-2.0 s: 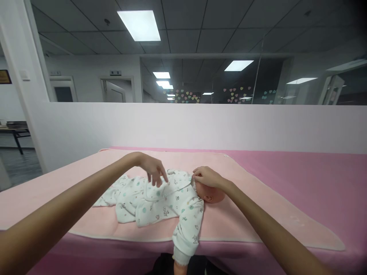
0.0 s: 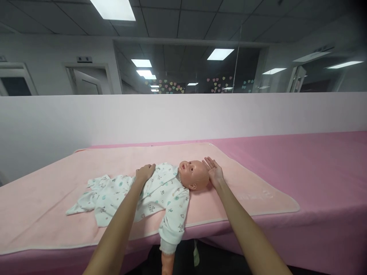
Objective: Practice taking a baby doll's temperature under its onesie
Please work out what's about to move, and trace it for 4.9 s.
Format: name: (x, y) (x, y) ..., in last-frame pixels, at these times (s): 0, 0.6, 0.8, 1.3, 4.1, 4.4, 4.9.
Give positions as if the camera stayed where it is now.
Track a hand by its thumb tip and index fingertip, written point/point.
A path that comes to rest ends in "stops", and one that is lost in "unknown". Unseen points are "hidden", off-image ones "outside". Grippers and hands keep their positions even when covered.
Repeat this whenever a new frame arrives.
clear thermometer with blue cap: hidden hidden hidden hidden (186, 181) (215, 203) (214, 203)
right hand: (212, 160)/(208, 158) (212, 161)/(209, 159) (209, 161)/(205, 161) (207, 160)/(203, 160) (201, 181)/(195, 183) (228, 204)/(224, 202) (172, 180)/(165, 179)

